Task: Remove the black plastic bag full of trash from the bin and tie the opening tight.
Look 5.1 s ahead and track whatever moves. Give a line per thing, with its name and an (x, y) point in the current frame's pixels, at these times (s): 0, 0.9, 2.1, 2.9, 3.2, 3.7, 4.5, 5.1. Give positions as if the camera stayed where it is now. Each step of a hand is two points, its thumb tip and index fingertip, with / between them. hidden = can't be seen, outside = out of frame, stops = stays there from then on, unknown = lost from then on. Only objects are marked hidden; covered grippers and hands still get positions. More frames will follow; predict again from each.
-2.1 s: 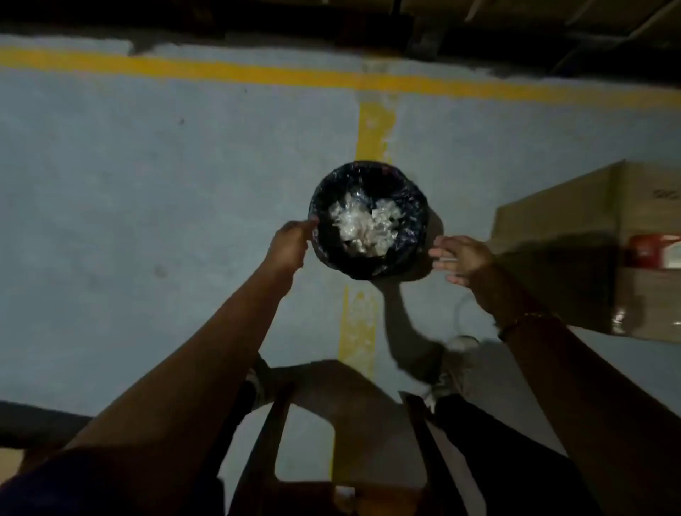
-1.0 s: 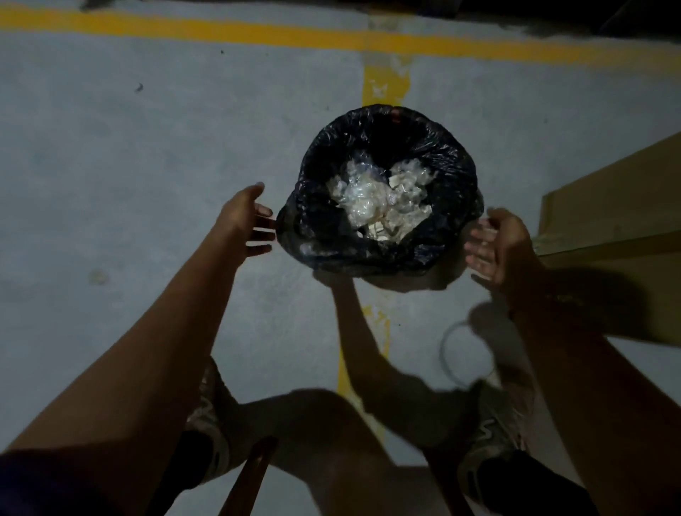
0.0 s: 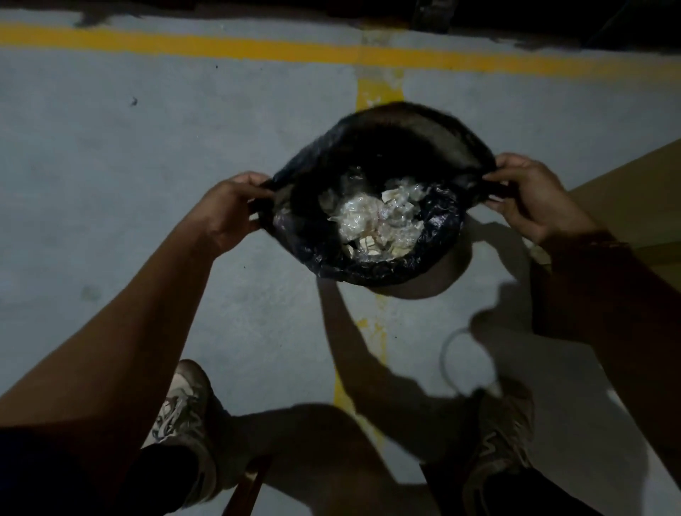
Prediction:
black plastic bag full of trash: (375, 200) (372, 225) (377, 207) (376, 214) (378, 214) (378, 219) (376, 207) (401, 217)
left hand: (272, 201)/(274, 189) (229, 231)/(230, 224) (322, 226)/(289, 166) (270, 224)/(275, 232) (313, 253)/(314, 189) (287, 218)/(292, 216) (313, 201)/(308, 214) (394, 210)/(390, 169)
right hand: (483, 181)/(488, 171) (509, 249)/(508, 233) (477, 182)/(498, 158) (485, 203)/(482, 196) (468, 235)/(455, 186) (467, 211)/(453, 211) (355, 240)/(361, 199) (467, 204)/(461, 214)

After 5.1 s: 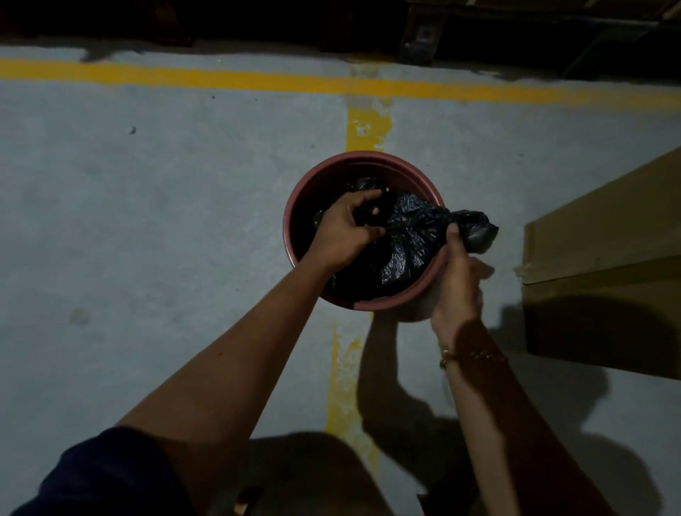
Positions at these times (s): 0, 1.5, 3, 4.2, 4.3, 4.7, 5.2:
black plastic bag full of trash: (388, 239) (361, 225) (358, 242) (218, 159) (148, 171) (148, 244) (165, 242)
left hand: (381, 233)/(377, 193) (374, 247)/(370, 197) (337, 206)/(350, 200) (164, 140)/(148, 95) (75, 139)/(82, 125) (121, 238)/(105, 229) (141, 254)/(95, 227)
right hand: (451, 226)/(448, 235) (371, 215)/(355, 219) (374, 244)/(369, 237) (218, 62)/(222, 65) (139, 78)/(150, 85) (161, 211)/(164, 205) (164, 216)/(189, 187)

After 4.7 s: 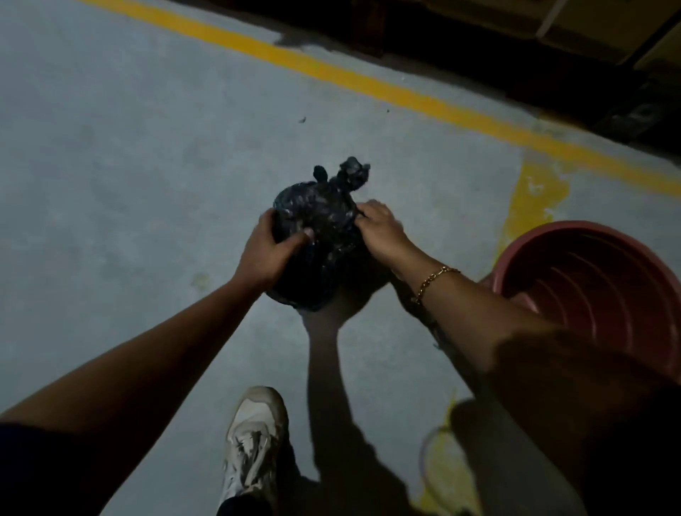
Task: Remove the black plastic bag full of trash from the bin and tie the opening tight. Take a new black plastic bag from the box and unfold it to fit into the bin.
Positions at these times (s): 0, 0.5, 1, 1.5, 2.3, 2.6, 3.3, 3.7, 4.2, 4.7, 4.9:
black plastic bag full of trash: (316, 239) (331, 243) (342, 246) (357, 250) stops
left hand: (315, 231)/(290, 213) (320, 252)/(281, 208) (334, 271)/(312, 233) (402, 251)/(364, 190) outside outside outside outside outside outside outside
right hand: (355, 215)/(349, 206) (355, 220)/(377, 196) (371, 222)/(399, 203) (429, 217)/(458, 165) outside outside outside outside outside unknown

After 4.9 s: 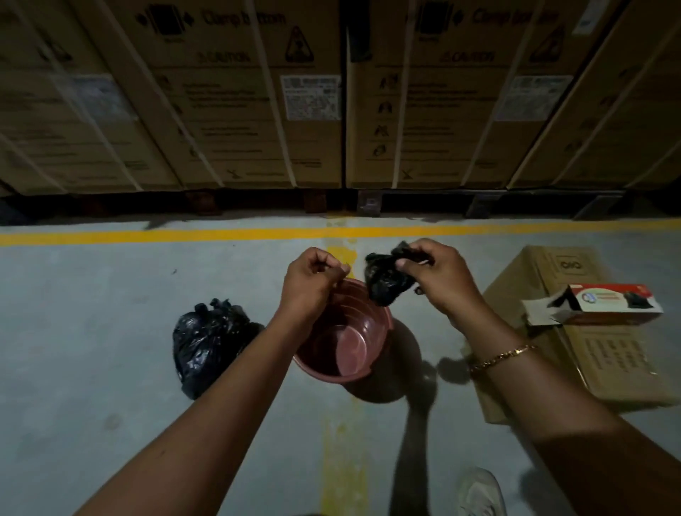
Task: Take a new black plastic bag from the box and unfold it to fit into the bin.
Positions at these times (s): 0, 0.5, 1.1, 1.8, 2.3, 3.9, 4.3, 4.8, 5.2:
new black plastic bag: (389, 273) (356, 263) (373, 273) (353, 294) (343, 289) (352, 168) (341, 290) (321, 280) (340, 281)
left hand: (346, 268)/(339, 268) (324, 281)/(327, 282) (340, 284)/(334, 292) (312, 281)/(309, 292) (264, 251)/(271, 261) (301, 245)/(291, 217) (266, 263)/(273, 259) (241, 205)/(259, 206) (254, 217)/(269, 219)
right hand: (400, 259)/(400, 256) (401, 245)/(404, 245) (440, 199)/(437, 190) (421, 269)/(417, 264) (412, 292)/(403, 286) (420, 244)/(425, 233) (425, 305)/(426, 308) (418, 266)/(419, 268) (414, 225)/(405, 221)

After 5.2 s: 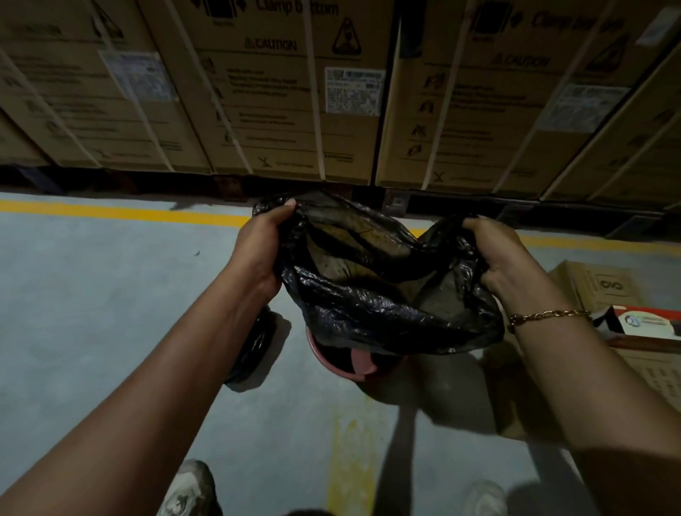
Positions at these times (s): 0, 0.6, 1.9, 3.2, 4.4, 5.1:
new black plastic bag: (378, 279) (358, 304) (356, 305) (360, 338) stops
left hand: (300, 205)/(313, 210) (287, 256)/(292, 258) (297, 261)/(304, 271) (297, 342)/(307, 349) (297, 322)/(313, 335) (301, 316)/(318, 321)
right hand: (457, 227)/(448, 223) (417, 258)/(410, 258) (417, 270)/(411, 276) (420, 352)/(413, 354) (377, 304)/(373, 306) (340, 340)/(343, 345)

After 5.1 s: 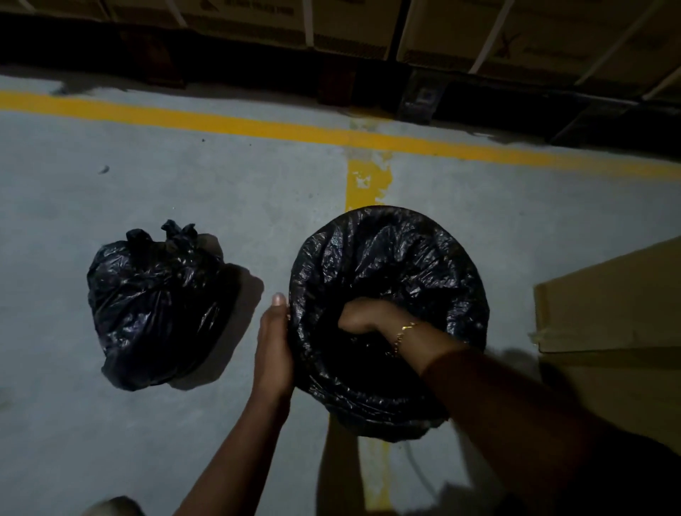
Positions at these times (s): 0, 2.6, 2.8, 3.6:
red plastic bin: (388, 314) (388, 314) (388, 314) (403, 313)
new black plastic bag: (388, 319) (387, 311) (388, 310) (399, 310)
left hand: (277, 290)/(309, 294) (396, 424)/(400, 422) (376, 417)/(383, 410) (304, 339)/(302, 328)
right hand: (343, 318)/(347, 322) (403, 408)/(407, 402) (412, 389)/(405, 391) (473, 283)/(469, 294)

